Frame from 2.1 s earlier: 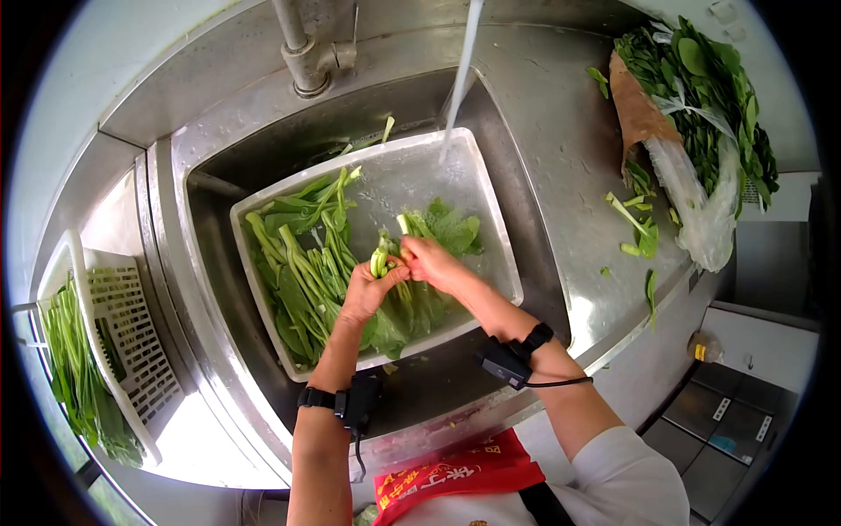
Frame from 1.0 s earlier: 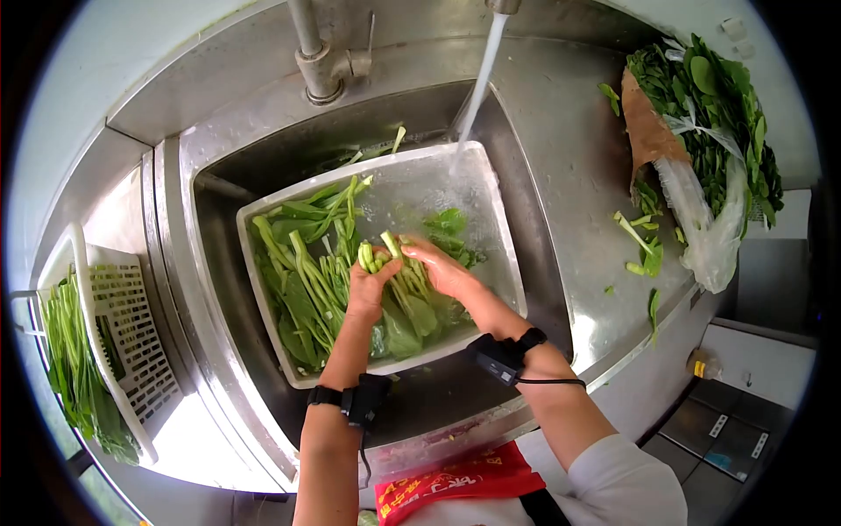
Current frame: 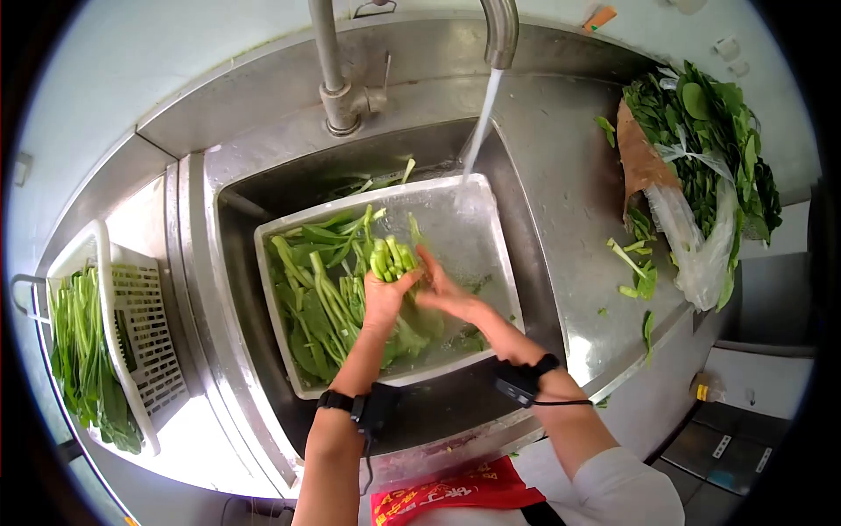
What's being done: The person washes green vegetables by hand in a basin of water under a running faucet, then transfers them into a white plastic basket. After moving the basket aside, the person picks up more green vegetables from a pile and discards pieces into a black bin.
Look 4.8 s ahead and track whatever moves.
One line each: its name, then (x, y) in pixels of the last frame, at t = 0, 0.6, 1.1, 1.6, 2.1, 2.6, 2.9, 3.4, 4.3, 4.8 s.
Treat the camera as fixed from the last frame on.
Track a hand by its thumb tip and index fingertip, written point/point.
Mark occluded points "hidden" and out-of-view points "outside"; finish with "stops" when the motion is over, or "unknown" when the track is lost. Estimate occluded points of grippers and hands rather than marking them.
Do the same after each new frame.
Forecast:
bunch of leafy green stalks: (396, 276) (363, 316) hidden (63, 358) hidden hidden hidden hidden hidden hidden
bunch of leafy green stalks: hidden hidden hidden hidden hidden (410, 285) (403, 317) (425, 314) (401, 309) (393, 319)
left hand: (419, 273)/(412, 257) (391, 338)/(380, 312) unknown
right hand: (416, 300)/(424, 248) (389, 372)/(383, 314) (409, 372)/(407, 339) (419, 368)/(416, 341) (429, 268)/(442, 245) (419, 293)/(414, 284) (426, 309)/(425, 296) (451, 296)/(443, 291) (415, 285)/(423, 279) (465, 294)/(458, 288)

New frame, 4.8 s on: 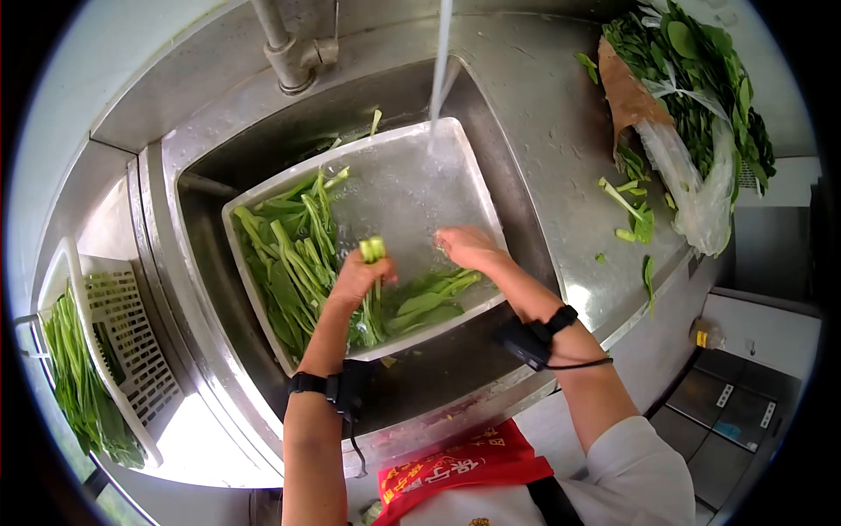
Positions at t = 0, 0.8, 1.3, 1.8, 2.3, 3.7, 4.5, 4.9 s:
bunch of leafy green stalks: (372, 283) (382, 285) (368, 286) (371, 288) (373, 288) (391, 274) (305, 289) (283, 325)
left hand: (393, 264)/(393, 260) (409, 267)/(402, 260) (384, 258)/(383, 249) (385, 255)/(384, 249) (388, 256)/(385, 249) (405, 248)/(401, 239) (297, 266)/(291, 266) (275, 293)/(268, 284)
right hand: (449, 247)/(441, 241) (408, 229)/(407, 224) (411, 224)/(407, 208) (403, 215)/(395, 216) (392, 252)/(387, 243) (402, 226)/(387, 223) (363, 256)/(368, 219) (354, 270)/(353, 248)

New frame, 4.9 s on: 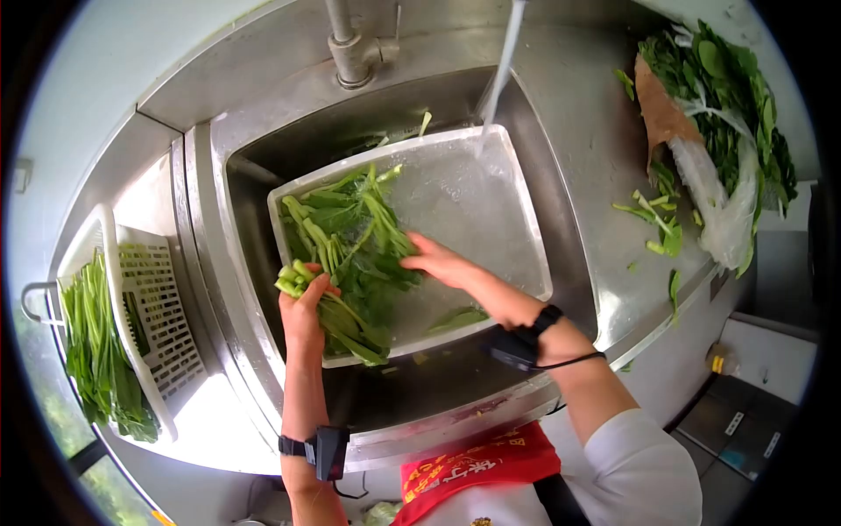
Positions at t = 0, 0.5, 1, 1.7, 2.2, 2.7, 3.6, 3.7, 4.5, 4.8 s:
bunch of leafy green stalks: (328, 309) (373, 296) (392, 292) (394, 294) (387, 295) (400, 278) (386, 290) (384, 289) (376, 293) (377, 294)
left hand: (324, 277)/(317, 268) (375, 255)/(369, 242) (406, 257)/(405, 252) (408, 262)/(407, 250) (395, 258)/(393, 244) (409, 249)/(404, 241) (386, 257)/(385, 250) (373, 258)/(374, 254) (366, 265)/(364, 255) (367, 264)/(364, 255)
right hand: (398, 263)/(397, 243) (416, 233)/(415, 228) (420, 228)/(419, 229) (447, 209)/(441, 209) (419, 245)/(426, 240) (417, 224)/(400, 224) (365, 184)/(378, 166) (377, 191)/(378, 175) (404, 167)/(402, 159) (434, 206)/(436, 196)

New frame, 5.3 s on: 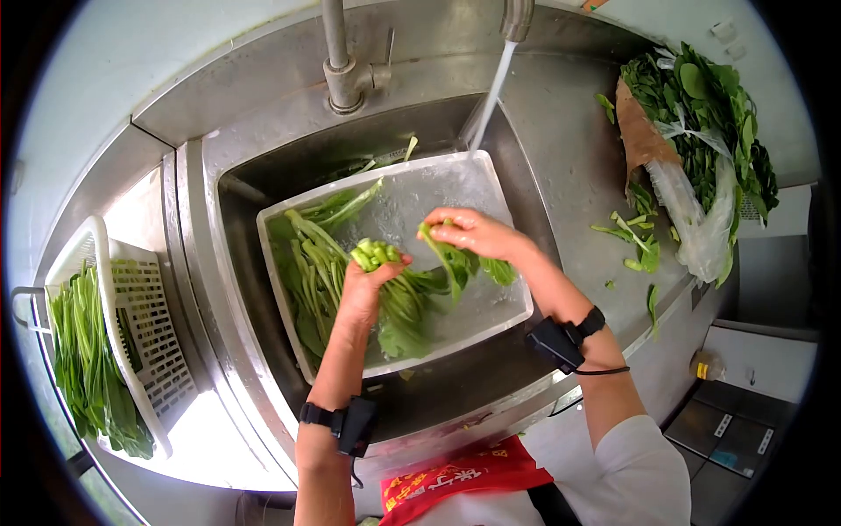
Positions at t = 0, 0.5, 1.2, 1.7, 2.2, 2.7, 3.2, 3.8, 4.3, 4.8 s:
bunch of leafy green stalks: (393, 289) (419, 298) (432, 256) (350, 405) hidden (84, 341) hidden hidden hidden hidden
bunch of leafy green stalks: hidden hidden hidden hidden hidden hidden hidden (431, 293) (454, 291) (429, 299)
left hand: (400, 266)/(397, 252) (382, 247)/(406, 251) (460, 263)/(447, 246) (439, 380)/(402, 360) unknown
right hand: (432, 234)/(420, 231) (403, 252)/(411, 239) (452, 227)/(429, 223) (491, 275)/(456, 239) (483, 323)/(472, 313) (468, 372)/(463, 352) (389, 301)/(403, 266) (414, 275)/(412, 264) (446, 261)/(440, 258) (420, 274)/(413, 270)

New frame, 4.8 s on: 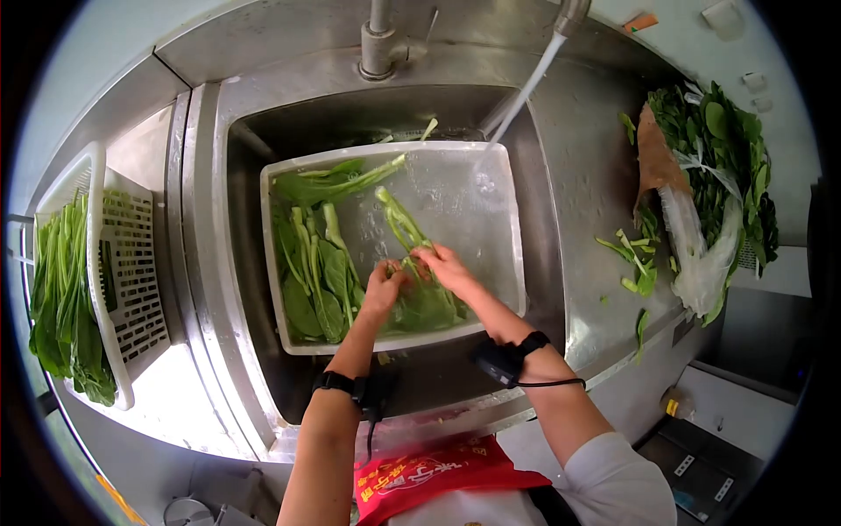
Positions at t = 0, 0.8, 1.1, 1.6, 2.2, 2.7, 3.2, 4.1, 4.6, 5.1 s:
bunch of leafy green stalks: (423, 283) (382, 297) (378, 268) (401, 277) (380, 291) (385, 291) (383, 306) (363, 310) (389, 278) (381, 283)
left hand: (408, 271)/(404, 265) (380, 262)/(379, 261) (371, 238)/(368, 236) (391, 254)/(386, 238) (364, 260)/(359, 255) (369, 260)/(364, 246) (374, 280)/(366, 275) (349, 278)/(342, 271) (381, 241)/(375, 230) (380, 250)/(373, 235)
right hand: (418, 256)/(412, 251) (393, 227)/(397, 203) (387, 258)/(386, 228) (405, 247)/(407, 241) (401, 162)/(411, 156) (461, 188)/(450, 168) (345, 227)/(346, 212) (450, 190)/(432, 172) (386, 227)/(378, 217) (361, 211)/(362, 222)

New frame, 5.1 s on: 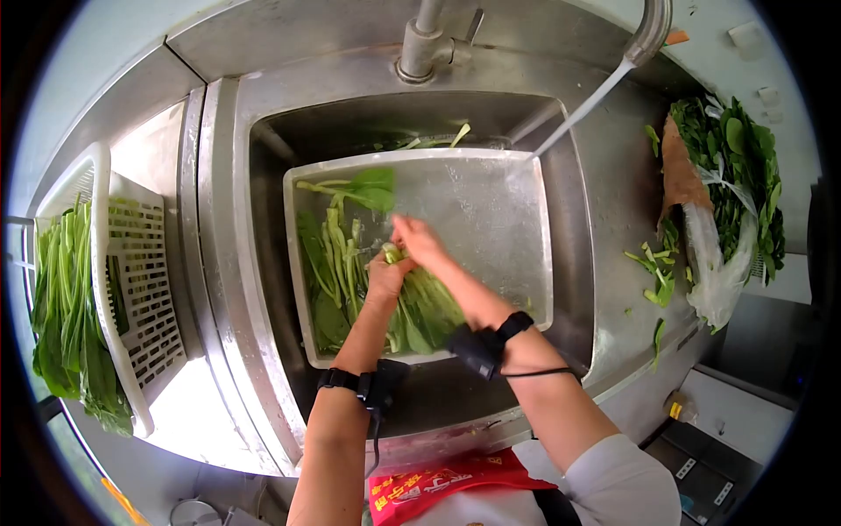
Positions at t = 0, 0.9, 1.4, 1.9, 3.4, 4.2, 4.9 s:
bunch of leafy green stalks: (414, 296) (433, 256) (447, 361) hidden hidden hidden hidden
leafy green stalk: hidden hidden hidden hidden hidden (455, 288) (413, 304)
left hand: (414, 262)/(405, 245) (460, 267)/(446, 244) (488, 350)/(475, 328) unknown
right hand: (393, 220)/(393, 231) (455, 244)/(436, 232) (472, 315)/(465, 292) (502, 340)/(495, 314) (389, 285)/(439, 249) (458, 297)/(450, 291) (427, 303)/(420, 292)

